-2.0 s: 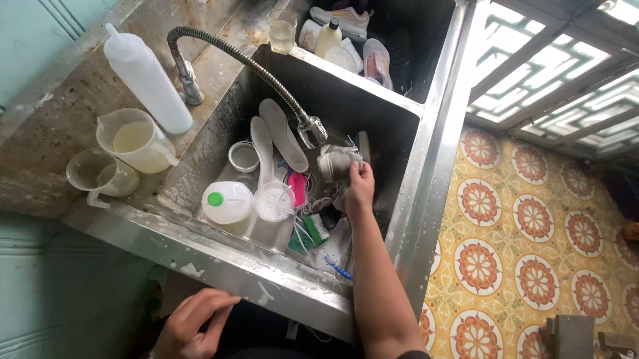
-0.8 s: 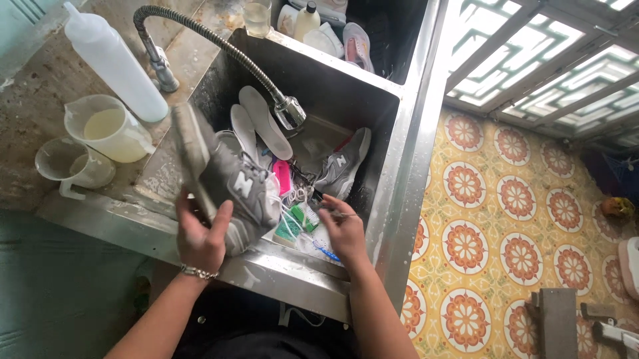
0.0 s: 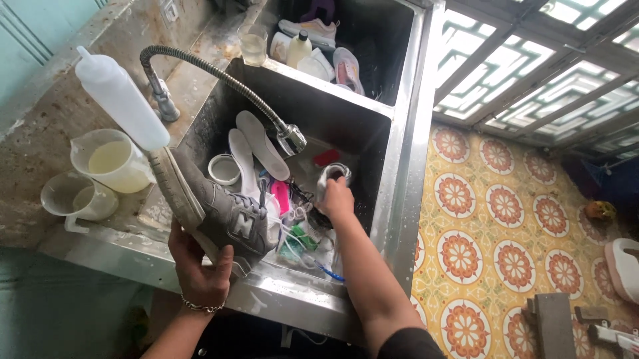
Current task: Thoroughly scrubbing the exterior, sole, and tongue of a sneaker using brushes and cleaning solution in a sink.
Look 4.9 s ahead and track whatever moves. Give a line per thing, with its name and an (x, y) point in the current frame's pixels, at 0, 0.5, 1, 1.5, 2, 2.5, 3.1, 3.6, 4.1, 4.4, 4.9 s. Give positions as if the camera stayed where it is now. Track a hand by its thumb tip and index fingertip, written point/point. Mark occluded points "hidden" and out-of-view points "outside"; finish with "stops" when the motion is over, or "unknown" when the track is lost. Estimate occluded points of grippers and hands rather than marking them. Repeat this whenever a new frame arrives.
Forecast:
gray New Balance sneaker: (216, 211) (220, 211) (220, 211) (218, 208) (174, 222) (193, 210) (212, 203) (223, 206) (290, 216) (278, 230) (270, 244)
gray New Balance sneaker: (332, 186) (388, 152) (429, 178) stops
pink scrub brush: (281, 195) (281, 195) (281, 195) (281, 195) (281, 195) (289, 199) (292, 200) (296, 200) (334, 224) (322, 219) (321, 225)
left hand: (229, 250)/(181, 215) (229, 248)/(184, 213) (230, 246)/(186, 212) (230, 239)/(180, 212) (206, 244)/(141, 230) (217, 242)/(158, 222) (226, 237)/(173, 213) (240, 244)/(176, 217) (298, 247)/(259, 223) (293, 252)/(244, 195) (283, 243)/(294, 182)
right hand: (316, 203)/(329, 193) (369, 207)/(383, 210) (408, 213)/(426, 204) (311, 223)/(313, 217) (286, 228)/(281, 203) (281, 212)/(296, 202) (276, 225)/(273, 208) (297, 193)/(302, 197) (351, 231)/(335, 196) (323, 233)/(318, 205) (312, 244)/(329, 202)

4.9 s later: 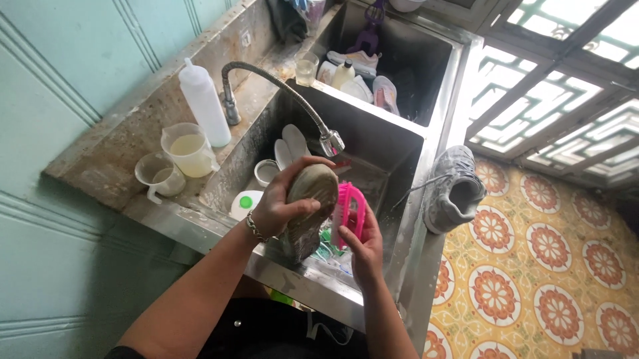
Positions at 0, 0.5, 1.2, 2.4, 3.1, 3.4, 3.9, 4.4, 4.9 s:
gray New Balance sneaker: (307, 211) (314, 215) (311, 220) (312, 224) (319, 212) (317, 210) (315, 214) (313, 232) (327, 215)
pink scrub brush: (349, 213) (378, 213) (336, 193) (331, 196) (362, 174) (358, 178) (344, 193) (335, 196) (365, 167)
left hand: (318, 210)/(331, 164) (333, 166)/(345, 167) (320, 150)/(335, 163) (335, 173)/(334, 167) (319, 159)/(333, 167) (319, 154)/(333, 162) (311, 153)/(325, 163) (335, 174)/(335, 171) (322, 168)/(335, 173)
right hand: (340, 230)/(358, 197) (365, 224)/(374, 203) (313, 203)/(334, 183) (315, 207)/(327, 188) (344, 176)/(352, 172) (340, 184)/(347, 177) (325, 196)/(335, 190) (312, 207)/(327, 180) (349, 183)/(363, 164)

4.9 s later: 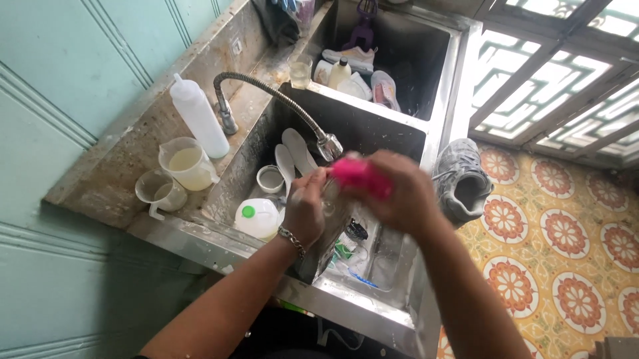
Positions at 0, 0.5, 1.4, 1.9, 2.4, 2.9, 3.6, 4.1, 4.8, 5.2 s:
gray New Balance sneaker: (327, 224) (331, 224) (324, 225) (322, 222) (315, 227) (304, 217) (302, 223) (301, 220) (275, 232) (222, 257)
pink scrub brush: (360, 177) (366, 179) (359, 200) (354, 213) (340, 213) (319, 246) (316, 259) (329, 249) (318, 246) (343, 214)
left hand: (319, 177)/(334, 180) (320, 172)/(343, 178) (321, 173)/(338, 177) (323, 169)/(338, 181) (314, 167)/(325, 177) (293, 170)/(305, 177) (299, 175)/(302, 185) (301, 176)/(303, 181) (290, 206)/(273, 191) (183, 258)/(172, 237)
right hand: (346, 193)/(359, 172) (350, 194)/(361, 173) (341, 211)/(351, 195) (336, 219)/(346, 208) (319, 221)/(335, 206) (304, 255)/(321, 238) (300, 269)/(316, 248) (315, 254)/(322, 247) (305, 251)/(315, 238) (327, 221)/(340, 209)

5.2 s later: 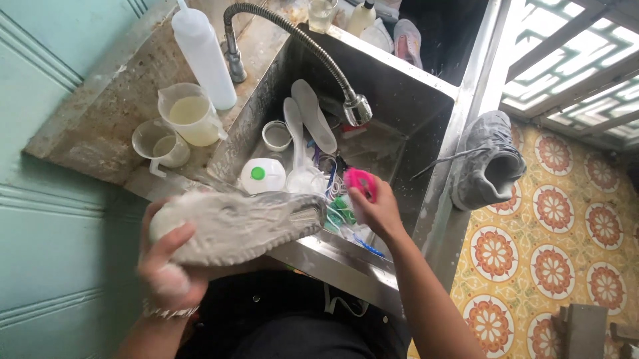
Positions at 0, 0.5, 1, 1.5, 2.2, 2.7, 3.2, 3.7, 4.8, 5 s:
gray New Balance sneaker: (238, 227) (231, 235) (298, 243) (322, 255) (319, 256) (324, 251) (322, 251) (322, 248) (329, 254) (333, 252)
pink scrub brush: (360, 183) (370, 188) (381, 194) (373, 215) (350, 242) (385, 212) (383, 217) (353, 257) (359, 252) (376, 237)
left hand: (195, 228)/(180, 203) (177, 253)/(177, 233) (278, 260)/(273, 224) (310, 268)/(298, 228) (309, 277)/(296, 234) (312, 277)/(299, 234) (308, 273)/(296, 233) (307, 269)/(296, 232) (325, 281)/(302, 235) (322, 285)/(305, 235)
right hand: (344, 190)/(356, 176) (303, 184)/(305, 183) (374, 206)/(386, 174) (365, 226)/(377, 205) (353, 245)/(361, 229) (371, 227)/(378, 212) (369, 233)/(372, 216) (358, 260)/(364, 245) (356, 259)/(362, 238) (360, 253)/(367, 234)

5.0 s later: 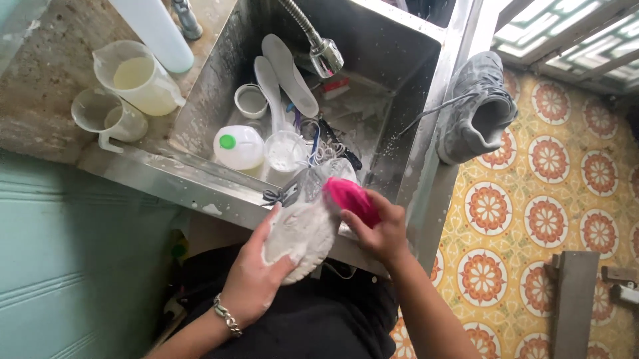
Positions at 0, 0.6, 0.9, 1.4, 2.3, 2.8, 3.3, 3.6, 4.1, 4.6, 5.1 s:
gray New Balance sneaker: (308, 221) (307, 218) (308, 219) (305, 218) (302, 215) (301, 212) (293, 221) (291, 218) (294, 216) (293, 217) (298, 208)
pink scrub brush: (350, 201) (339, 216) (345, 207) (350, 207) (347, 219) (318, 240) (331, 208) (338, 192) (366, 178) (333, 211) (320, 218)
left hand: (296, 256)/(277, 206) (301, 257)/(284, 203) (300, 257)/(283, 203) (292, 256)/(274, 206) (289, 251)/(271, 204) (286, 250)/(269, 203) (274, 253)/(267, 202) (271, 252)/(267, 201) (268, 251)/(267, 200) (269, 255)/(267, 202) (289, 250)/(274, 197)
right hand: (334, 220)/(340, 199) (331, 237)/(338, 217) (335, 228)/(342, 208) (336, 225)/(338, 203) (339, 230)/(339, 205) (315, 255)/(323, 225) (332, 209)/(332, 192) (337, 198)/(341, 182) (350, 191)/(362, 171) (327, 222)/(334, 200) (321, 220)/(323, 201)

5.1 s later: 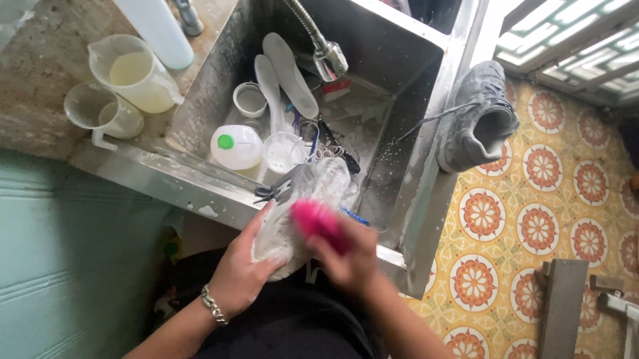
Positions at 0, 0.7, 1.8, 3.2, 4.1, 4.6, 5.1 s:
gray New Balance sneaker: (298, 214) (306, 207) (313, 207) (297, 213) (287, 212) (280, 208) (271, 211)
pink scrub brush: (319, 225) (332, 222) (338, 247) (363, 207) (360, 185) (376, 175) (336, 177)
left hand: (288, 257)/(273, 202) (303, 266)/(285, 199) (308, 262)/(310, 207) (251, 289)/(297, 221) (242, 276)/(285, 219) (239, 265)/(276, 209) (244, 261)/(253, 212)
right hand: (321, 228)/(323, 208) (320, 243)/(325, 223) (333, 266)/(340, 246) (347, 222)/(349, 204) (349, 199)/(359, 183) (369, 189)/(375, 178) (341, 190)/(338, 176)

